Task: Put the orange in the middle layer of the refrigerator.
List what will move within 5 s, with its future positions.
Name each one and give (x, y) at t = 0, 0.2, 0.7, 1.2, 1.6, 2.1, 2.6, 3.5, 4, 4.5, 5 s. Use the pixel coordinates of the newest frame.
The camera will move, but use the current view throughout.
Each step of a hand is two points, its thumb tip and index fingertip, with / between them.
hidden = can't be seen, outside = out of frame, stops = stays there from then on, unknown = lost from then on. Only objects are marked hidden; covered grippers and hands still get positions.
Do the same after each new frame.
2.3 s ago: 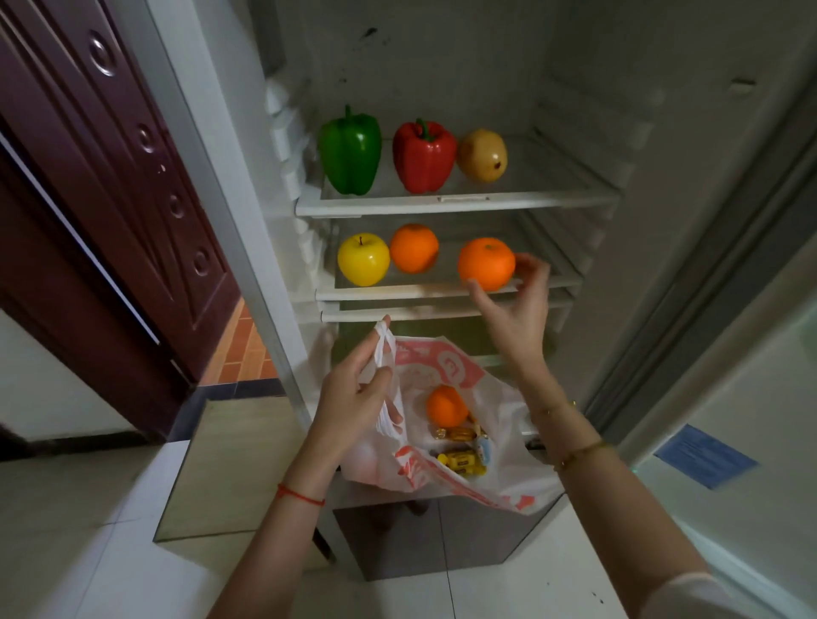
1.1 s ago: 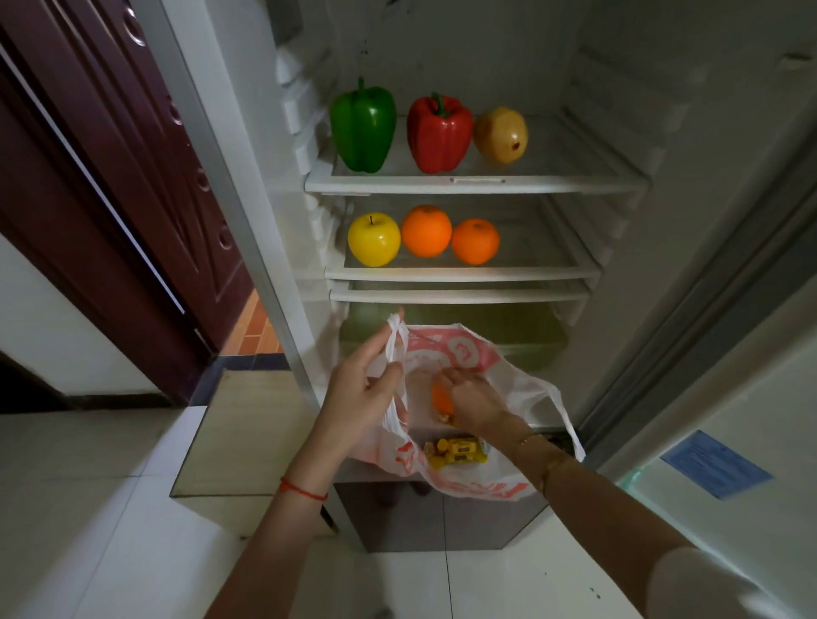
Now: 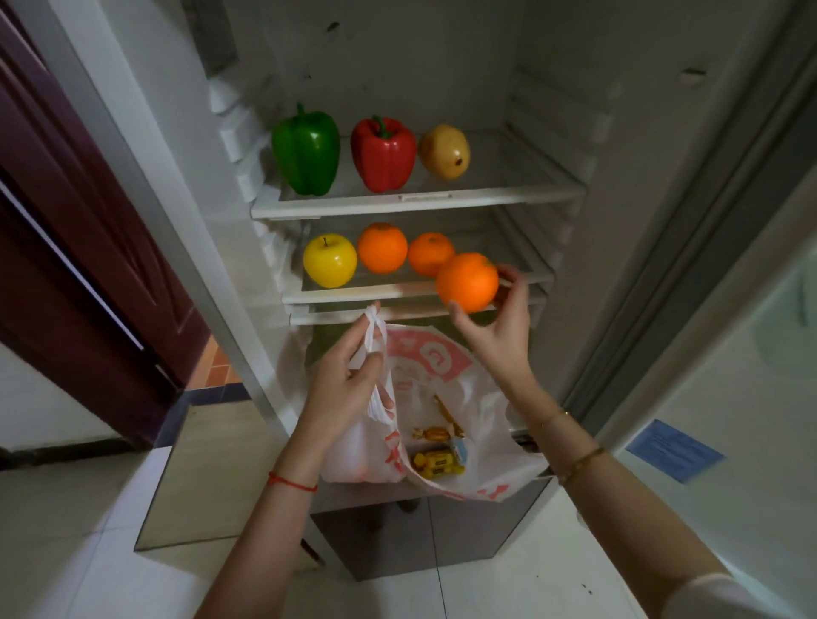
orange: (467, 282) (484, 248) (443, 199) stops
orange: hidden hidden hidden (371, 463) (368, 471) (379, 410) (518, 261) (512, 244) stops
yellow and gold wrapped candies: (435, 458) (435, 458) (435, 458) (435, 458) (435, 458) (435, 458) (435, 458) (435, 458) (435, 458) (399, 463) (405, 452)
white plastic bag with red print: (428, 411) (430, 409) (421, 410) (427, 423) (421, 427) (421, 420) (435, 414) (430, 414) (439, 428) (419, 427) (431, 420)
left hand: (373, 354)/(375, 303) (376, 350)/(377, 299) (351, 362)/(354, 311) (333, 404)/(336, 348) (324, 412)/(329, 356) (340, 390)/(344, 339) (383, 357)/(386, 305) (370, 358)/(373, 306) (363, 401)/(365, 346) (350, 411)/(353, 355) (362, 399)/(366, 341)
right hand: (450, 306)/(492, 268) (465, 263)/(509, 238) (467, 263)/(511, 246) (375, 438)/(373, 426) (373, 472)/(353, 446) (372, 437)/(381, 382) (501, 267)/(537, 253) (506, 262)/(519, 262) (422, 440)/(422, 410) (436, 466)/(434, 449) (440, 472)/(440, 446)

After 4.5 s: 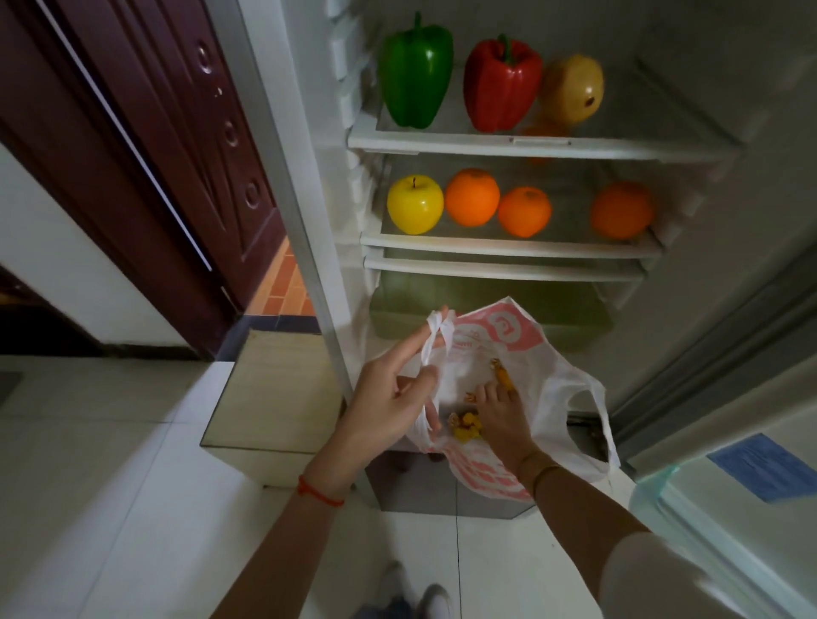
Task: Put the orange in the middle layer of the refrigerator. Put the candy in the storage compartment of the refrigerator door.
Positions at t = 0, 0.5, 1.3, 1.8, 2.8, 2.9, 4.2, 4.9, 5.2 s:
yellow and gold wrapped candies: (466, 425) (467, 413) (462, 412) (495, 394) (719, 530) (706, 525) (688, 514) stops
blue wrapped candy: (528, 435) (528, 435) (528, 435) (528, 435) (528, 435) (528, 435) (469, 425) (454, 427) (456, 430)
white plastic bag with red print: (500, 396) (515, 392) (503, 387) (509, 390) (536, 421) (533, 417) (520, 400) (503, 387) (501, 389)
left hand: (430, 367)/(439, 310) (442, 357)/(456, 298) (438, 353)/(454, 296) (466, 351)/(483, 297) (553, 369)/(585, 330) (545, 368)/(571, 319) (459, 359)/(468, 304) (447, 347)/(462, 292) (447, 352)/(462, 296)
right hand: (487, 432)/(487, 415) (489, 438)/(492, 413) (465, 428)/(480, 407) (484, 379)/(499, 369) (697, 500)/(692, 530) (688, 499)/(683, 519) (486, 430)/(475, 426) (460, 424)/(457, 418) (455, 432)/(456, 421)

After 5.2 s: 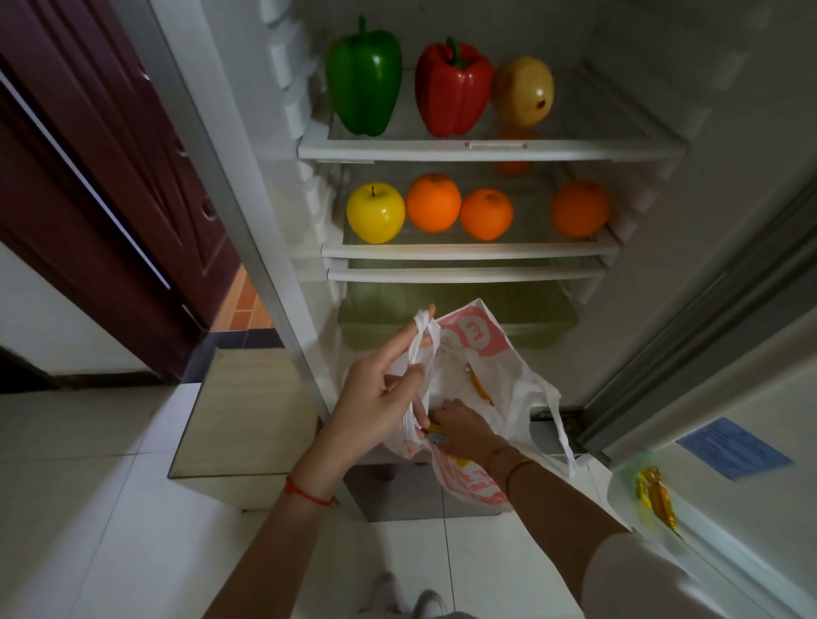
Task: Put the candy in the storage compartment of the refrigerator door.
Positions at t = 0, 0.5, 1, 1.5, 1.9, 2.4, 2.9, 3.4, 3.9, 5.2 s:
blue wrapped candy: (435, 437) (484, 391) (721, 470) (648, 480) (647, 485) stops
gold and yellow wrapped candies: (479, 384) (479, 384) (479, 384) (479, 384) (479, 384) (478, 380) (470, 376) (450, 429) (440, 443) (725, 520)
white plastic bag with red print: (475, 400) (490, 416) (524, 422) (524, 427) (504, 420) (497, 418) (486, 385) (489, 389) (486, 394) (552, 441)
left hand: (418, 365)/(429, 306) (461, 366)/(479, 308) (514, 366)/(531, 311) (511, 372)/(529, 313) (472, 371)/(487, 313) (449, 379)/(465, 320) (435, 362)/(451, 308) (436, 366)/(447, 312) (433, 369)/(445, 314) (567, 390)/(591, 338)
right hand: (434, 439)/(435, 427) (471, 404)/(489, 398) (700, 473)/(701, 496) (640, 491)/(661, 515) (688, 417)/(693, 446) (484, 385)/(482, 384) (486, 382)/(479, 367) (439, 423)/(458, 417) (434, 451)/(448, 437) (705, 500)/(725, 533)

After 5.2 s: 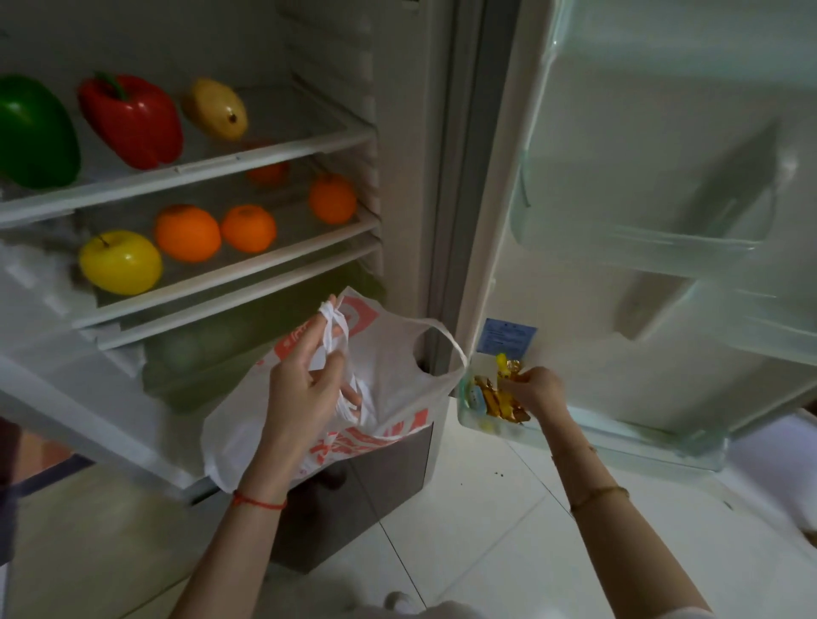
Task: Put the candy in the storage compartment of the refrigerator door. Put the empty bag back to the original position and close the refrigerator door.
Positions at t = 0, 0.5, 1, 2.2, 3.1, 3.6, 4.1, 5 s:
gold and yellow wrapped candies: (511, 387) (495, 403) stops
white plastic bag with red print: (347, 393) (342, 387) (330, 393) outside (12, 508) (111, 500) (128, 500) (123, 540)
left hand: (345, 347)/(341, 297) (328, 351)/(319, 297) (258, 387)/(248, 324) outside outside outside/(6, 544) (2, 543)/(23, 553) outside
right hand: (503, 381)/(517, 396) (493, 374)/(502, 387) (441, 355)/(476, 361) (127, 509)/(144, 537) outside (53, 438)/(67, 417) (49, 434)/(56, 421) (130, 591)/(160, 526)

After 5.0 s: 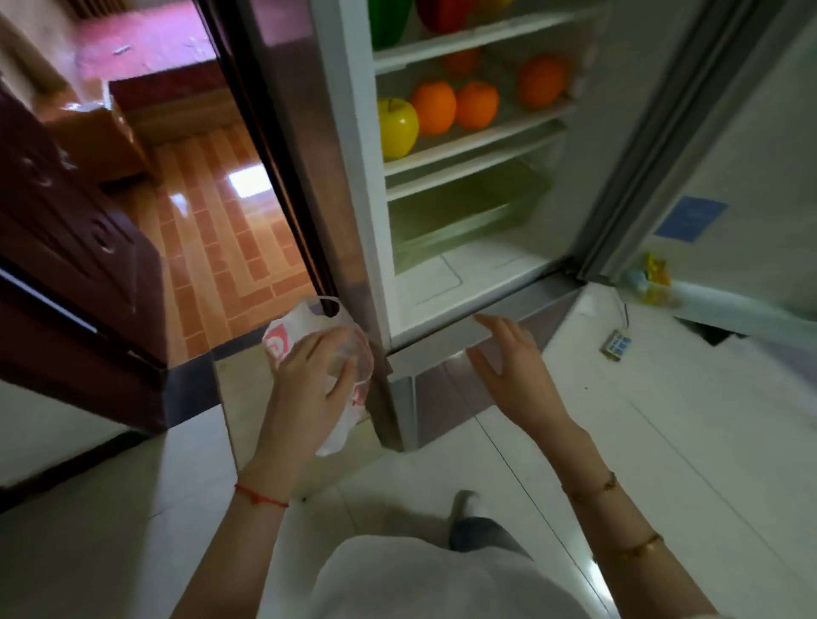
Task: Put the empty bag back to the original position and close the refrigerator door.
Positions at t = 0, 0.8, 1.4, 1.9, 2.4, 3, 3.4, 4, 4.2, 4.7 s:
dark red refrigerator door: (728, 204) (728, 204) (728, 204) outside outside outside (706, 222) (608, 139) (599, 111) (531, 54)
left hand: (350, 360)/(352, 332) outside outside outside outside outside outside outside (719, 496)/(684, 437) (506, 370)/(468, 309)
right hand: (470, 350)/(476, 315) outside outside outside outside outside outside outside (805, 447)/outside (558, 326)/(556, 246)

